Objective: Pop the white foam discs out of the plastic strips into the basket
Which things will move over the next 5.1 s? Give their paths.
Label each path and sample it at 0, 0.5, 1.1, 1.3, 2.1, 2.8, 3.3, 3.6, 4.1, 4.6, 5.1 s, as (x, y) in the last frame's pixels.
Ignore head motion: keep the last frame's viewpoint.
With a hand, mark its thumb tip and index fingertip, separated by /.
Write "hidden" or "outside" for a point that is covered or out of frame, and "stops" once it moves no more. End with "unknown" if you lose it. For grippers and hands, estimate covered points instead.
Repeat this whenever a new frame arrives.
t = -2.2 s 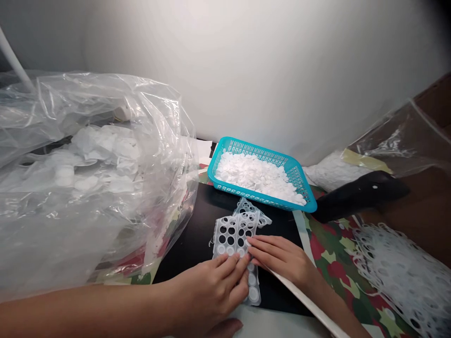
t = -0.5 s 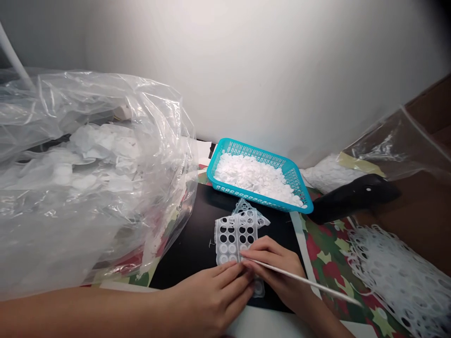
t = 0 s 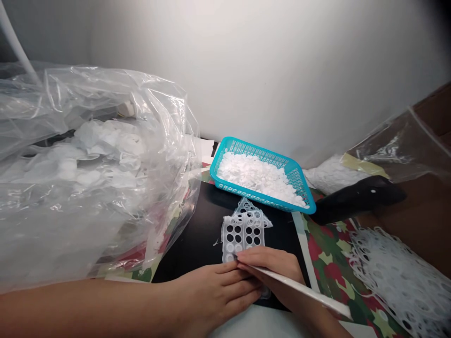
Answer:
white-handled craft knife: (292, 284) (300, 299) (298, 292) (305, 287) (303, 301) (299, 304) (295, 298) (304, 292) (303, 287) (303, 284) (297, 266)
right hand: (248, 268)/(239, 267) (249, 270)/(235, 265) (265, 250)/(247, 236) (270, 244)/(254, 232) (258, 270)/(242, 260) (254, 271)/(239, 259) (255, 267)/(239, 256) (253, 269)/(240, 261) (253, 267)/(238, 259) (251, 264)/(237, 257) (252, 260)/(239, 254)

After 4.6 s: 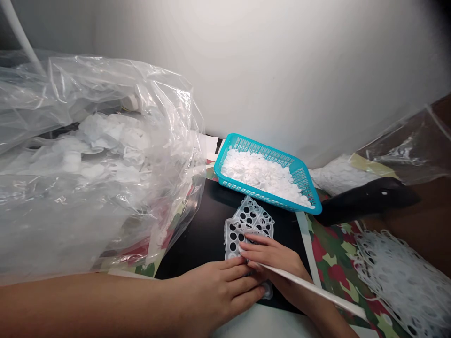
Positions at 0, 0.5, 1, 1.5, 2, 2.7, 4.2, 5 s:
white-handled craft knife: (307, 285) (302, 266) (285, 309) (308, 293) (322, 279) (343, 257) (316, 296) (329, 301)
white perforated strip of discs: (245, 248) (246, 248) (246, 249) (252, 250) (251, 255) (251, 254) (247, 254) (246, 254)
right hand: (254, 263)/(240, 255) (255, 258)/(242, 252) (253, 264)/(239, 254) (274, 245)/(259, 231) unknown

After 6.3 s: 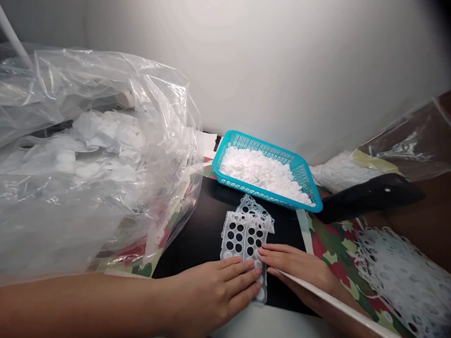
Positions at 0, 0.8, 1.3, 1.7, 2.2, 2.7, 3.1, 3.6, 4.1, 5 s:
white-handled craft knife: (331, 300) (323, 300) (319, 295) (383, 269) (370, 256) (311, 289) (298, 292) (297, 311) (302, 299) (300, 292)
white perforated strip of discs: (244, 253) (244, 253) (246, 253) (244, 252) (244, 254) (245, 247) (245, 245) (247, 241) stops
left hand: outside/(264, 289) outside/(265, 287) outside/(265, 289) outside/(264, 289) outside/(265, 289) outside/(271, 306) outside/(270, 307) outside/(274, 310) outside/(270, 312) outside/(269, 308)
right hand: (276, 271)/(261, 261) (269, 269)/(258, 262) (280, 251)/(266, 241) (319, 227)/(318, 212) (319, 214)/(315, 203) (253, 270)/(241, 266) (245, 274)/(233, 269) (251, 264)/(238, 252) (245, 269)/(232, 259) (246, 259)/(233, 253)

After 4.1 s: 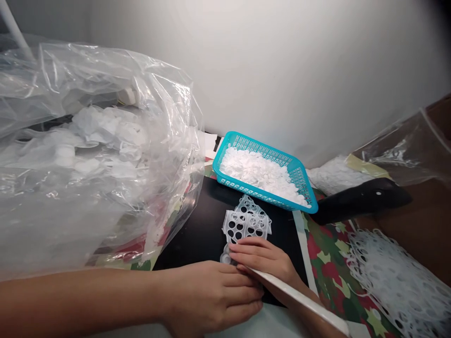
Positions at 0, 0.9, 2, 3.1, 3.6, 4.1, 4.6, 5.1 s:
white-handled craft knife: (297, 296) (296, 289) (301, 300) (289, 306) (303, 299) (317, 256) (325, 250) (321, 259)
white perforated strip of discs: (245, 238) (246, 239) (246, 240) (245, 246) (247, 250) stops
left hand: outside/(266, 309) outside/(266, 304) outside/(273, 306) (235, 313)/(237, 293) (232, 325)/(243, 292) stops
right hand: (243, 267)/(231, 257) (244, 257)/(232, 251) (248, 259)/(236, 247) (243, 265)/(228, 256) (251, 255)/(239, 245) (267, 237)/(255, 231) (277, 231)/(269, 221) (269, 241)/(257, 234)

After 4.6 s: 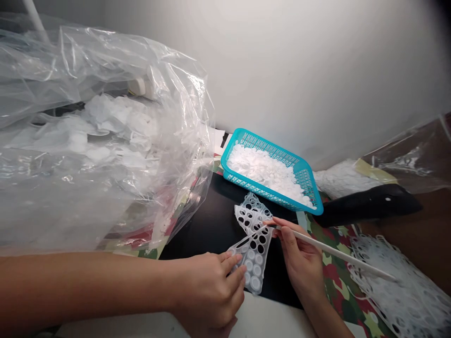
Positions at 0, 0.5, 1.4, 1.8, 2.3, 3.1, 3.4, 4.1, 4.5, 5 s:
white-handled craft knife: (330, 250) (326, 258) (302, 280) (293, 280) (297, 274) (279, 231) (282, 231) (287, 241) (288, 242) (282, 237)
white perforated strip of discs: (252, 246) (251, 246) (247, 242) (247, 243) (250, 247) (247, 242) (244, 240) stops
right hand: (282, 229)/(274, 219) (273, 238)/(263, 230) (250, 255)/(236, 243) (247, 256)/(234, 242) (250, 255)/(237, 247) (240, 229)/(235, 235) (239, 231)/(235, 237) stops

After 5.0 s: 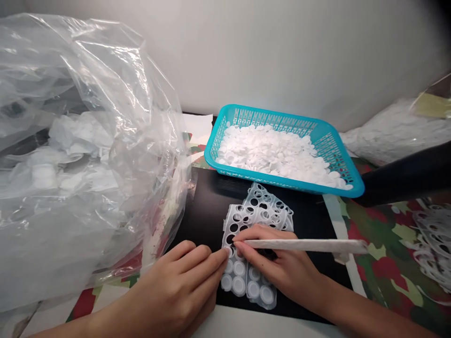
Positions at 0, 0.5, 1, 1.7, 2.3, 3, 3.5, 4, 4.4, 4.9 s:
white-handled craft knife: (300, 244) (298, 242) (305, 259) (291, 238) (286, 233) (319, 266) (302, 256) (314, 255) (320, 322) outside
white perforated strip of discs: (251, 252) (252, 254) (252, 253) (256, 259) (255, 265) (255, 265) (255, 265) (256, 268) (250, 266) (249, 268)
small white foam disc: (228, 251) (228, 251) (228, 251) (224, 248) (192, 267) (230, 316) hidden hidden hidden hidden
left hand: (218, 280)/(229, 268) (216, 281)/(229, 268) (216, 280)/(227, 268) (218, 251)/(220, 256) (187, 270)/(191, 263) (211, 316)/(197, 336) (248, 156)/(270, 139) outside/(266, 317) outside/(260, 299) outside/(254, 302)
right hand: (241, 246)/(235, 251) (241, 246)/(236, 253) (243, 252)/(236, 258) (242, 247)/(238, 256) (243, 245)/(242, 256) (263, 294)/(255, 292) (258, 295)/(247, 287) (257, 262)/(239, 252) (265, 307)/(245, 284) (254, 311)/(234, 295)

